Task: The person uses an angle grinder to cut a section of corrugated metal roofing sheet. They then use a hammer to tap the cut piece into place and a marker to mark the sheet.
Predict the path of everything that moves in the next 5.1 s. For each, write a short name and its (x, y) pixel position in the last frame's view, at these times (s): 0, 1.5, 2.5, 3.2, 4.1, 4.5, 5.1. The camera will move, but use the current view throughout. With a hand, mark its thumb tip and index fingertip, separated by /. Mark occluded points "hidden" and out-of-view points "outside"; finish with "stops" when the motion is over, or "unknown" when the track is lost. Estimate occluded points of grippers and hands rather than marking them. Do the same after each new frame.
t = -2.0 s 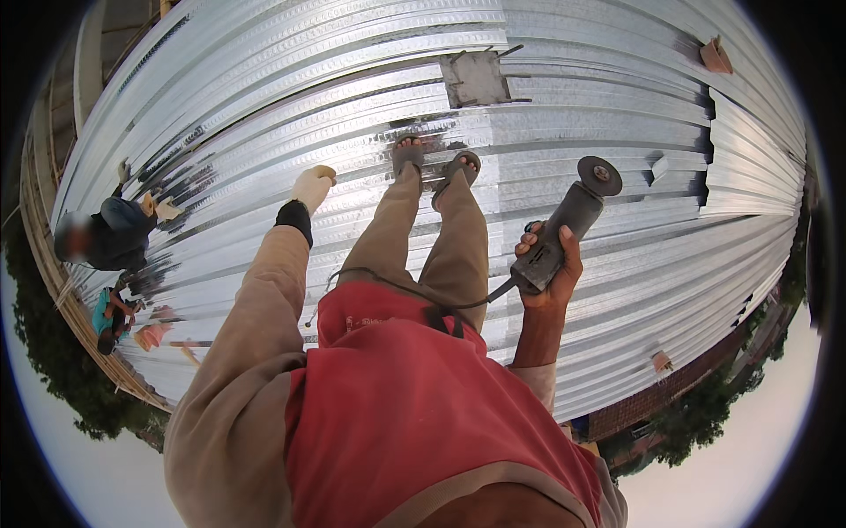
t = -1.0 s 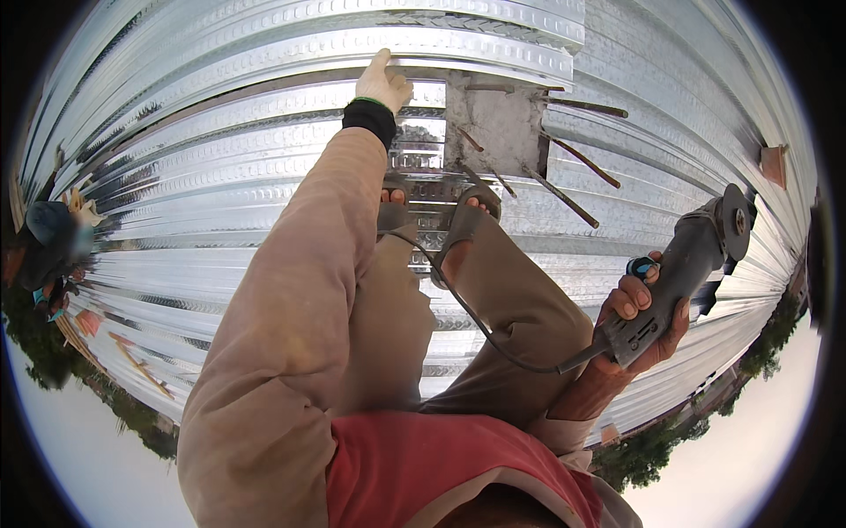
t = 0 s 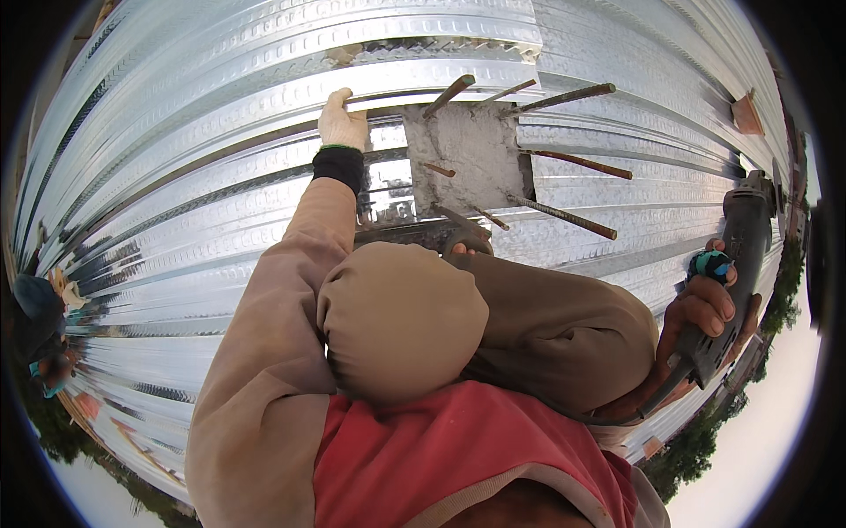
dark grey corded angle grinder: (738, 264) (723, 209) (721, 198) (702, 187) (695, 176) (695, 173) (692, 163)
left hand: (360, 105)/(348, 92) (341, 97)/(344, 97) (347, 110)/(353, 115) (355, 113)/(359, 112) (396, 106)/(399, 110) (398, 107)/(404, 111) (391, 156)/(382, 132)
right hand: (749, 302)/(722, 238) (742, 256)/(696, 195) (739, 242)/(692, 193) (727, 225)/(670, 180) (721, 217)/(665, 177) (723, 215)/(663, 177) (720, 208)/(659, 174)

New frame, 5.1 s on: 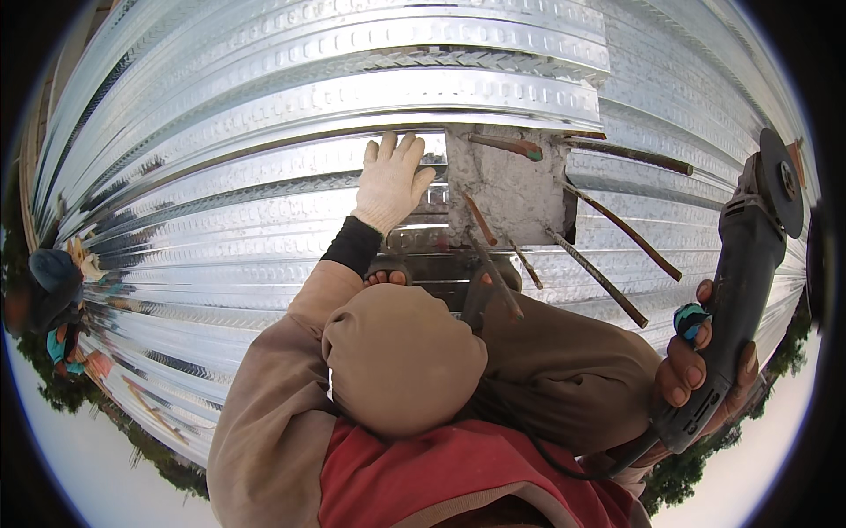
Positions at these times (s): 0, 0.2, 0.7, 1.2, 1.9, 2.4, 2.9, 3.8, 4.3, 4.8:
dark grey corded angle grinder: (743, 284) (743, 281) (742, 269) (738, 267) (647, 300) (329, 243) (353, 181) (386, 181) (385, 169) (405, 164)
left hand: (428, 171)/(420, 143) (436, 172)/(424, 139) (443, 158)/(429, 120) (445, 162)/(434, 126) (400, 176)/(403, 161) (235, 222)/(372, 147) (343, 155)/(355, 154) (388, 264)/(354, 206) (384, 255)/(352, 203) (394, 240)/(368, 189)
right hand: (750, 343)/(708, 280) (753, 339)/(708, 277) (753, 324)/(706, 266) (754, 313)/(704, 258) (628, 351)/(608, 301) (310, 324)/(321, 303) (335, 230)/(332, 192) (361, 182)/(363, 186) (365, 182)/(364, 182) (392, 175)/(382, 179)

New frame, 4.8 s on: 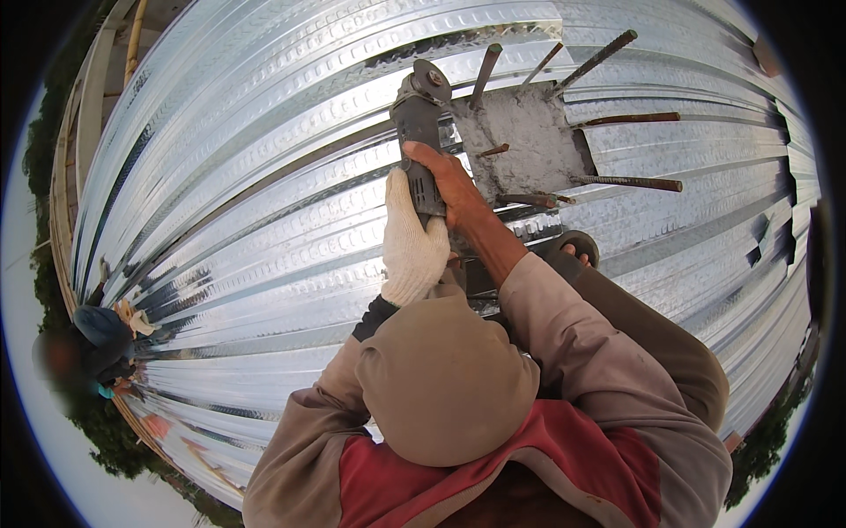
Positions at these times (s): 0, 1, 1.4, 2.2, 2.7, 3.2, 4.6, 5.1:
dark grey corded angle grinder: (420, 139) (414, 143) (430, 123) (442, 126) (442, 124) (443, 124) (447, 118) (447, 119)
left hand: (428, 211)/(394, 170) (408, 134)/(423, 142) (433, 106)/(446, 120) (448, 116)/(459, 123) (447, 116)/(461, 122) (451, 114)/(460, 126) stops
right hand: (410, 145)/(405, 159) (414, 149)/(403, 164) (421, 165)/(437, 153) (434, 182)/(458, 170) (433, 182)/(458, 169) (436, 183)/(457, 172) (443, 176)/(455, 165) (444, 177)/(455, 167)

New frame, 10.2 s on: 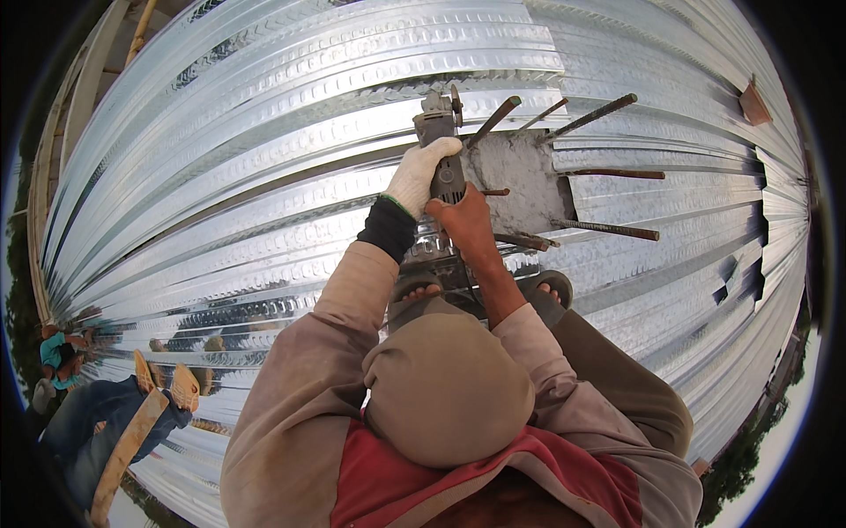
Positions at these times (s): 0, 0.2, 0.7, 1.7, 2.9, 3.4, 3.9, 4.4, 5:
dark grey corded angle grinder: (442, 145) (441, 146) (441, 151) (422, 50) hidden (713, 54) (596, 47) (518, 61) (480, 84)
left hand: (450, 143)/(461, 155) (450, 143)/(462, 154) (450, 148)/(460, 160) (425, 3)/(467, 37) unknown
right hand: (432, 203)/(444, 197) (431, 205)/(443, 198) (430, 207)/(443, 200) (500, 71)/(438, 118) unknown

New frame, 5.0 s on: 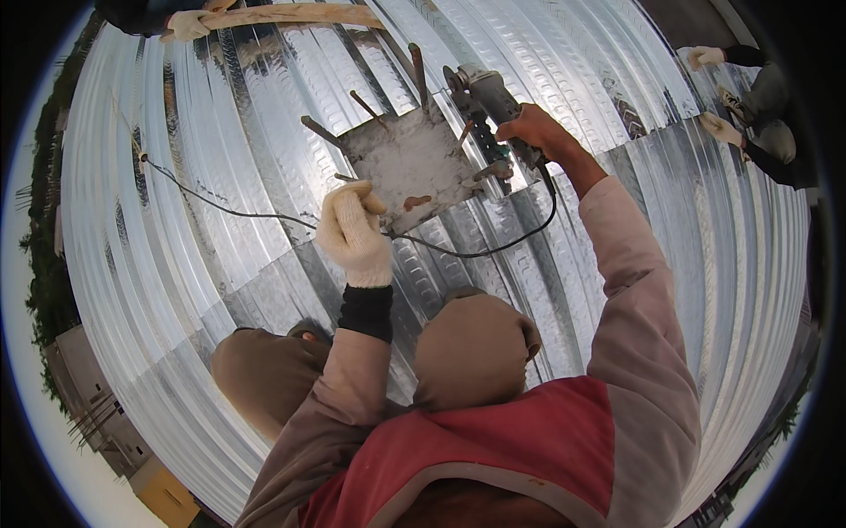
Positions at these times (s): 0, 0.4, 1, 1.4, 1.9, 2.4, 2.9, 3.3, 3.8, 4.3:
dark grey corded angle grinder: (500, 110) (520, 101) (554, 134) (507, 109) (502, 99) (501, 101) stops
left hand: (344, 191)/(365, 186) (318, 212)/(360, 180) (418, 166)/(405, 147) (380, 168)/(374, 163) (378, 167)/(375, 163) (382, 168)/(379, 162) stops
right hand: (499, 136)/(504, 133) (522, 117)/(514, 124) (550, 167)/(555, 153) (505, 131)/(518, 130) (498, 125)/(508, 122) (497, 121)/(509, 124) (496, 123)/(507, 125) (497, 126)/(506, 123) (499, 129)/(509, 125) (499, 131)/(509, 131)

